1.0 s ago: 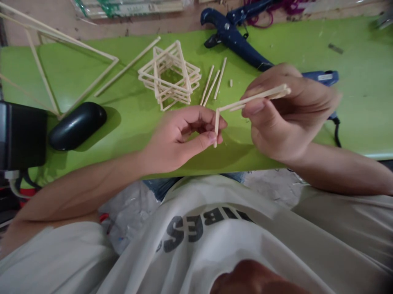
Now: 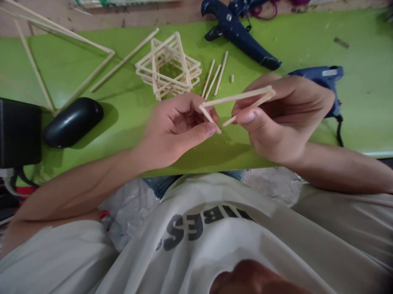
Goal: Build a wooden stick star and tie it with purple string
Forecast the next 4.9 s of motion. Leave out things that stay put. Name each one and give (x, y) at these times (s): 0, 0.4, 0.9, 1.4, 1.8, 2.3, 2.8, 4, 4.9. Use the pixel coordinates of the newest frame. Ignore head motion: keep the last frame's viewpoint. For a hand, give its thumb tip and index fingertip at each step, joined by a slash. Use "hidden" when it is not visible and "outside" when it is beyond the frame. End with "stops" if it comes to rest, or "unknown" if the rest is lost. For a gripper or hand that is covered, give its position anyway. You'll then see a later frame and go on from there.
small wooden stick triangle: (233, 106) (232, 109) (230, 110) (227, 108) (223, 98) (223, 97) (223, 103) (204, 130) (206, 128)
left hand: (227, 131)/(213, 128) (226, 143)/(219, 125) (227, 159)/(214, 129) (222, 142)/(214, 119) (217, 129)/(209, 116) (223, 116)/(207, 113) (211, 136)/(207, 97) (222, 145)/(210, 109) (218, 146)/(212, 120)
right hand: (236, 121)/(239, 109) (233, 138)/(239, 116) (257, 135)/(244, 116) (230, 140)/(236, 119) (223, 127)/(226, 125) (209, 133)/(217, 129) (214, 127)/(222, 136) (213, 135)/(211, 138) (213, 134)/(214, 141)

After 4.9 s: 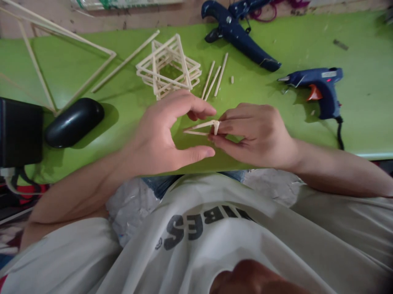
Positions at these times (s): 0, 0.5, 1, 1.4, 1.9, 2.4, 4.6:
small wooden stick triangle: (206, 129) (209, 119) (212, 119) (215, 117) (199, 92) (144, 40) (158, 48)
left hand: (218, 146)/(212, 121) (209, 135)/(204, 127) (206, 127)/(206, 125) (208, 127)/(206, 124) (200, 108)/(194, 104) (163, 81)/(161, 92) (175, 87)/(173, 82)
right hand: (213, 134)/(214, 142) (216, 131)/(219, 141) (218, 126)/(223, 135) (222, 128)/(226, 132) unknown

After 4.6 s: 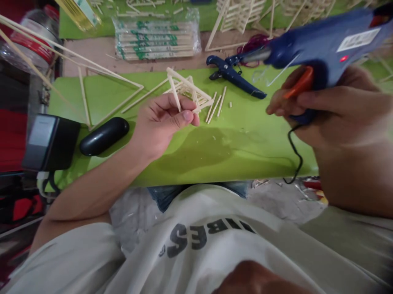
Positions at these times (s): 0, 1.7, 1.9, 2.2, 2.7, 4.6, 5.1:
small wooden stick triangle: (185, 91) (184, 92) (183, 92) (176, 84) (182, 90) (186, 93) (186, 93)
blue hot glue gun: hidden hidden hidden hidden (325, 45) (277, 102) (277, 102)
left hand: (194, 112)/(191, 108) (197, 109)/(191, 106) (196, 107)/(190, 105) (189, 102)/(182, 100) (190, 110)/(184, 103) (193, 105)/(189, 106) (194, 106)/(190, 106)

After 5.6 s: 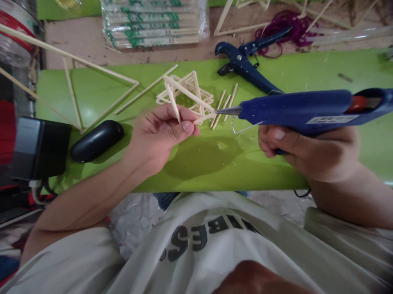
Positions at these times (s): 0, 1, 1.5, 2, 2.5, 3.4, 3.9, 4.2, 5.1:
small wooden stick triangle: (188, 102) (188, 102) (186, 99) (186, 96) (215, 131) (223, 135) (223, 134) (223, 134) (226, 141)
blue hot glue gun: (306, 113) (306, 114) (304, 113) (322, 83) (282, 98) (271, 103) (273, 103) (272, 103) (322, 93)
left hand: (198, 124)/(192, 118) (197, 124)/(191, 118) (198, 122)/(189, 118) (193, 118)/(188, 115) (215, 143)/(209, 141) (217, 146)/(213, 142) (217, 146)/(214, 141) (217, 145)/(214, 141) (215, 149)/(216, 148)
right hand: (265, 130)/(270, 143) (264, 130)/(269, 145) (257, 127)/(265, 139) (270, 105)/(284, 112) (229, 139)/(246, 118) (227, 140)/(242, 119) (234, 137)/(242, 119) (232, 139)/(241, 121) (243, 142)/(273, 116)

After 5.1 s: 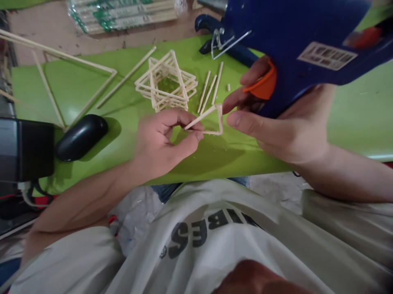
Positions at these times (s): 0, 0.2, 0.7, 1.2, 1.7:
small wooden stick triangle: (208, 123) (210, 125) (213, 123) (211, 115) (207, 115)
blue hot glue gun: (301, 45) (295, 48) (305, 46) (313, 40) (294, 47)
left hand: (201, 134)/(201, 132) (203, 138)/(204, 132) (203, 139)/(203, 133) (203, 127)/(197, 121) (203, 131)/(196, 118)
right hand: (224, 120)/(252, 85) (226, 122)/(249, 86) (224, 125)/(262, 80) (229, 119)/(273, 70) (223, 119)/(249, 85)

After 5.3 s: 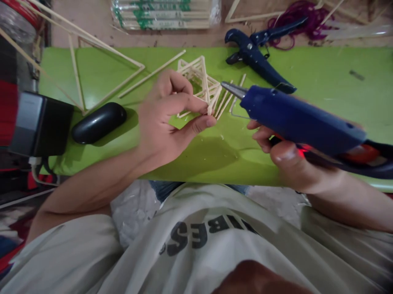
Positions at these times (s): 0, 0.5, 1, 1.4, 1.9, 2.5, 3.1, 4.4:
small wooden stick triangle: (209, 98) (205, 96) (190, 83) (192, 85) stops
blue hot glue gun: hidden (293, 137) (283, 141) (279, 143) (276, 142) (278, 142) (274, 144) (277, 139)
left hand: (223, 141)/(209, 115) (220, 128)/(201, 110) (199, 114)/(195, 104) (205, 110)/(194, 100) (207, 114)/(196, 103) (203, 114)/(195, 103) (205, 117)/(197, 105) (205, 115)/(198, 105)

